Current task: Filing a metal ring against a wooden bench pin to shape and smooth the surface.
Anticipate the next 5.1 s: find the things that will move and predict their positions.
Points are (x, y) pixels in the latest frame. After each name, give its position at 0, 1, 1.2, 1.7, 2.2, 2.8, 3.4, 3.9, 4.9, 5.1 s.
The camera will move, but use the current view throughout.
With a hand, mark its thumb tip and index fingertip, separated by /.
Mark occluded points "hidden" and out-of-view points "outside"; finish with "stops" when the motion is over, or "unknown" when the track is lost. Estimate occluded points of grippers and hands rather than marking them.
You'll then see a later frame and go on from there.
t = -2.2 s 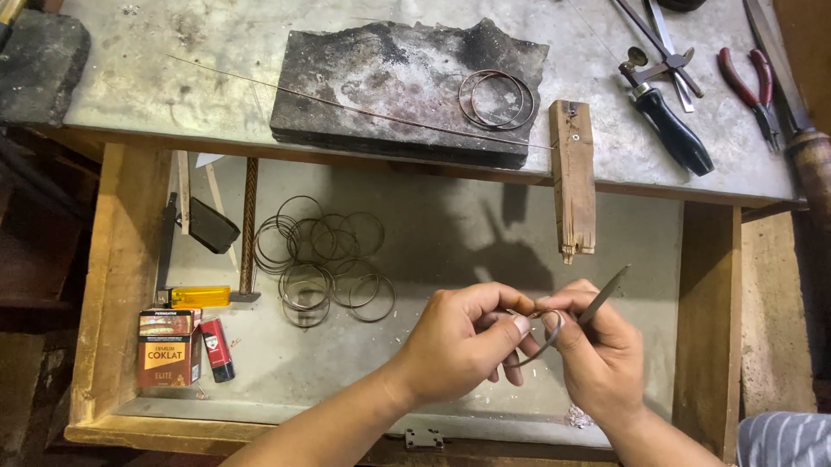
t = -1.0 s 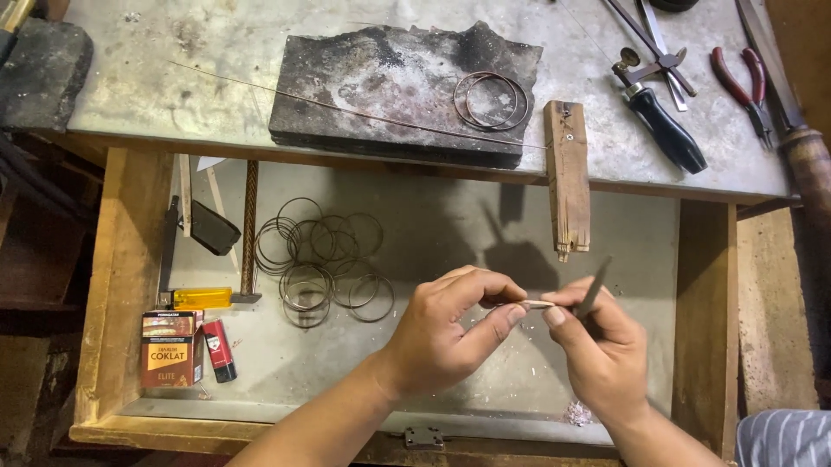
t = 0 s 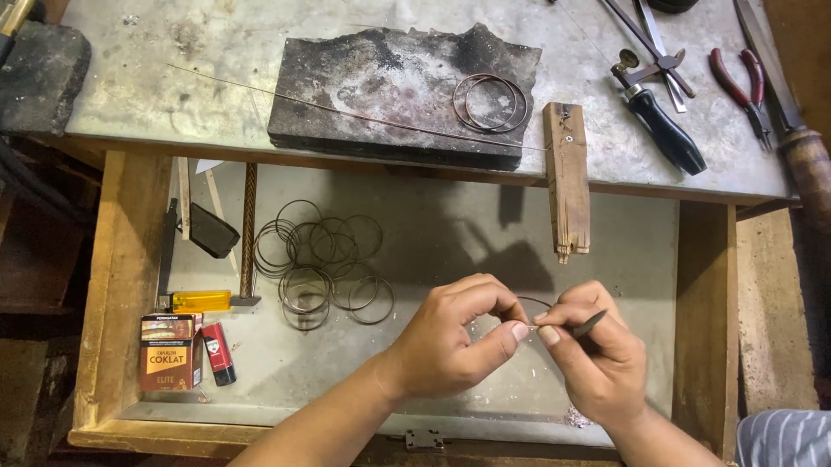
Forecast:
metal hand file: (586, 326) (563, 305) (561, 307) (551, 316) (558, 314) (556, 296) (589, 286) (584, 293) (584, 297) (595, 291)
thin metal ring: (527, 314) (523, 331) (523, 329) (514, 337) (514, 334) (516, 317) (527, 323) (510, 311) (518, 314) (527, 293)
left hand: (520, 328)/(518, 330) (519, 318)/(512, 331) (513, 316)/(514, 329) (507, 324)/(502, 334) (517, 323)/(512, 331) (512, 309)/(511, 321) (502, 300)/(515, 296) (508, 314)/(524, 312) (517, 308)/(514, 322) (498, 305)/(504, 244)
right hand: (547, 330)/(539, 320) (536, 320)/(528, 320) (536, 319)/(528, 316) (529, 325)/(519, 316) (533, 320)/(527, 306) (529, 309)/(523, 299) (563, 299)/(535, 289) (545, 307)/(535, 295) (551, 323)/(544, 318) (560, 318)/(551, 310)

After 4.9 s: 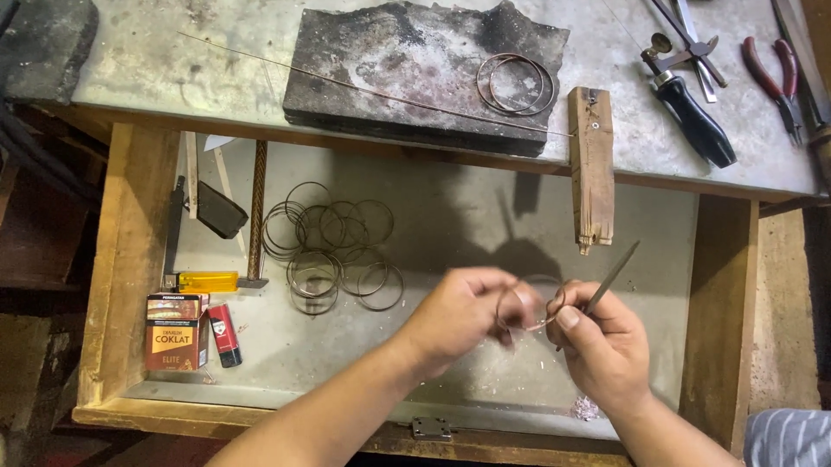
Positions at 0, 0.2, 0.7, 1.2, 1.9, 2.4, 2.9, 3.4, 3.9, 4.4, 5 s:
metal hand file: (601, 291) (612, 285) (566, 294) (539, 314) (549, 348) (558, 355) (552, 339) (547, 302) (535, 277) (545, 284) (618, 278)
thin metal ring: (532, 306) (542, 285) (512, 271) (526, 299) (537, 321) (546, 327) (539, 314) (506, 271) (342, 241) hidden hidden
thin metal ring: (521, 86) (521, 86) (521, 86) (521, 86) (521, 86) (521, 86) (521, 86) (521, 86) (521, 86) (521, 86) (551, 196)
left hand: (532, 299)/(529, 314) (517, 296)/(526, 232) (540, 325)/(523, 228) (543, 342)/(556, 266) (553, 362)/(573, 294) (557, 375)/(581, 305) (554, 361)/(570, 287) (534, 308)/(526, 239) (372, 256)/(340, 189) (525, 119)/(524, 106) (549, 81)/(539, 114)
right hand: (565, 316)/(558, 311) (575, 312)/(566, 303) (579, 309)/(558, 313) (565, 329)/(548, 332) (561, 349)/(536, 356) (570, 352)/(551, 366) (563, 340)/(554, 356) (581, 328)/(535, 321) (544, 294)/(536, 312) (554, 303)/(535, 305) (604, 307)/(586, 296)

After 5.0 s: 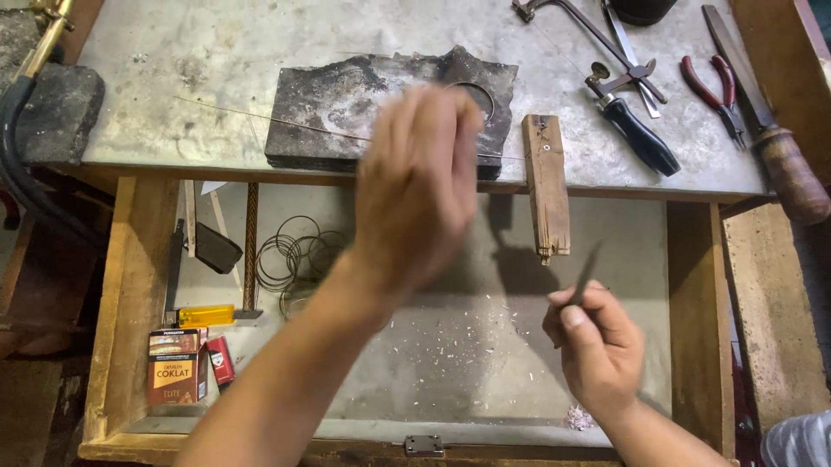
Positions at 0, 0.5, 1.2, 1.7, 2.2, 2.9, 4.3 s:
metal hand file: (582, 283) (606, 267) (617, 234) (605, 218) (599, 260) (571, 272) (576, 285)
thin metal ring: (508, 211) (540, 292) (555, 242) (550, 228) (562, 234) stops
left hand: (471, 116)/(471, 142) (528, 257)/(527, 273) (534, 242)/(557, 222) (564, 269)/(539, 194) (557, 258)/(557, 216) (560, 255)/(567, 220) (558, 257)/(560, 216)
right hand: (572, 312)/(555, 302) (583, 301)/(571, 295) (580, 257)/(585, 258) (576, 247)/(579, 246) (596, 308)/(604, 268) (577, 328)/(582, 290) (589, 352)/(595, 318)

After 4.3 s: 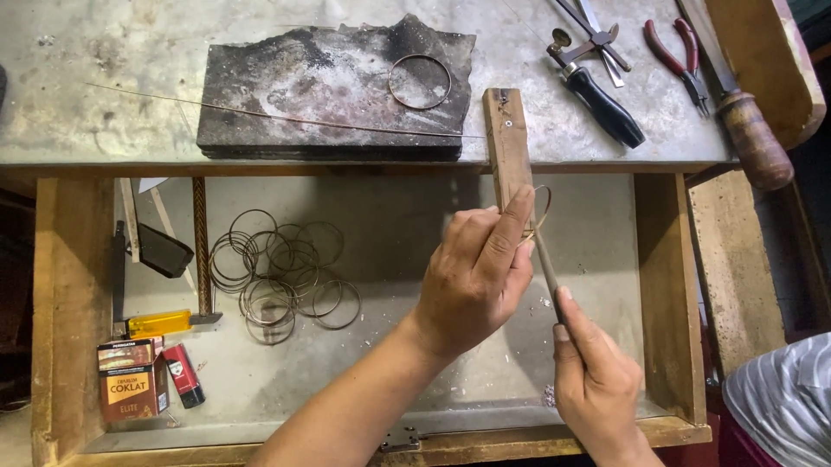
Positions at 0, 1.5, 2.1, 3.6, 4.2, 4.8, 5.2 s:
metal hand file: (547, 266) (527, 218) (525, 208) (532, 207) (557, 233) (541, 246) (535, 232)
left hand: (526, 239)/(524, 198) (527, 238)/(514, 183) (527, 239)/(515, 185) (527, 237)/(519, 181) (525, 241)/(513, 184) (525, 238)/(523, 186) (528, 245)/(512, 182)
right hand: (561, 332)/(565, 298) (555, 269)/(546, 233) (559, 260)/(547, 228) (565, 257)/(552, 225) (590, 292)/(585, 256) (573, 303)/(563, 272) (571, 292)/(556, 261)

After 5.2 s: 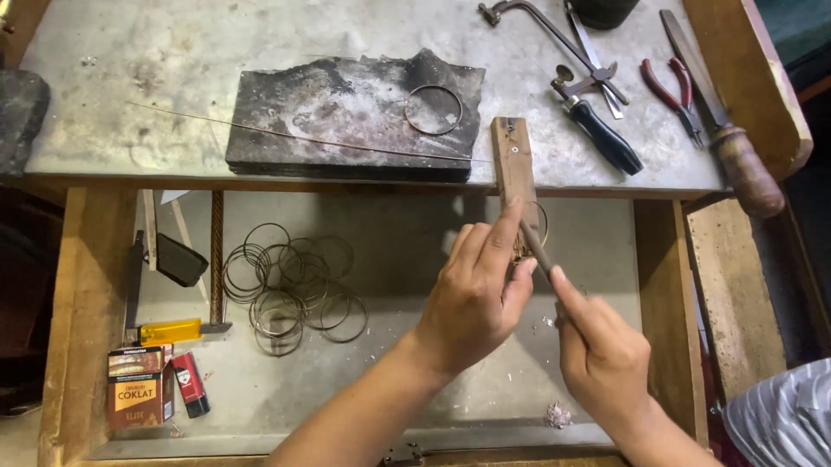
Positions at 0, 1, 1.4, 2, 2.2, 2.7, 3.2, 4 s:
metal hand file: (538, 249) (534, 242) (536, 243) (534, 229) (537, 246) (537, 244) (535, 241) (550, 243)
right hand: (573, 308)/(558, 277) (568, 297)/(555, 266) (568, 296)/(556, 265) (568, 288)/(555, 256) (568, 296)/(554, 265) (568, 298)/(554, 266) (563, 296)/(551, 262) (582, 308)/(572, 272)

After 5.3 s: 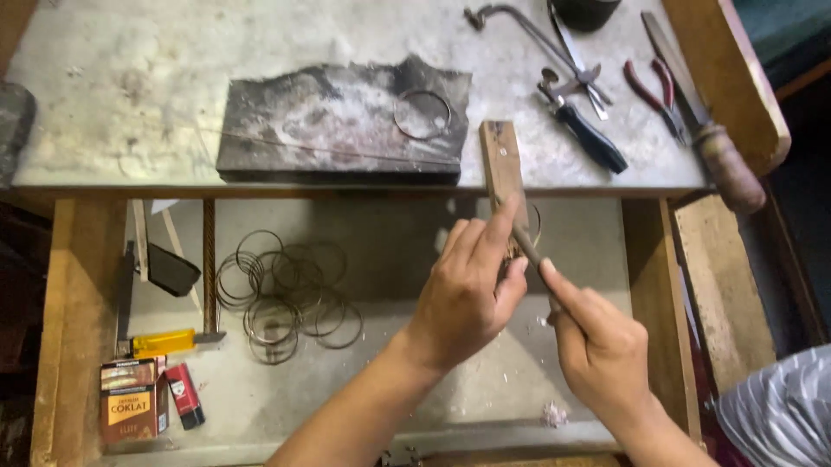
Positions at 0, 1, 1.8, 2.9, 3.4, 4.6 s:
metal hand file: (525, 244) (525, 226) (527, 232) (530, 229) (532, 225) (628, 192)
thin metal ring: (518, 228) (517, 223) (518, 221) (518, 220) (516, 220) (530, 275)
left hand: (521, 260)/(513, 199) (522, 254)/(515, 194) (523, 250)/(516, 191) (524, 251)/(513, 190) (522, 252)/(508, 192) (547, 330)/(510, 236)
right hand: (566, 305)/(547, 269) (560, 285)/(546, 247) (563, 288)/(546, 254) (560, 286)/(550, 253) (558, 283)/(551, 249) (585, 295)/(558, 305)

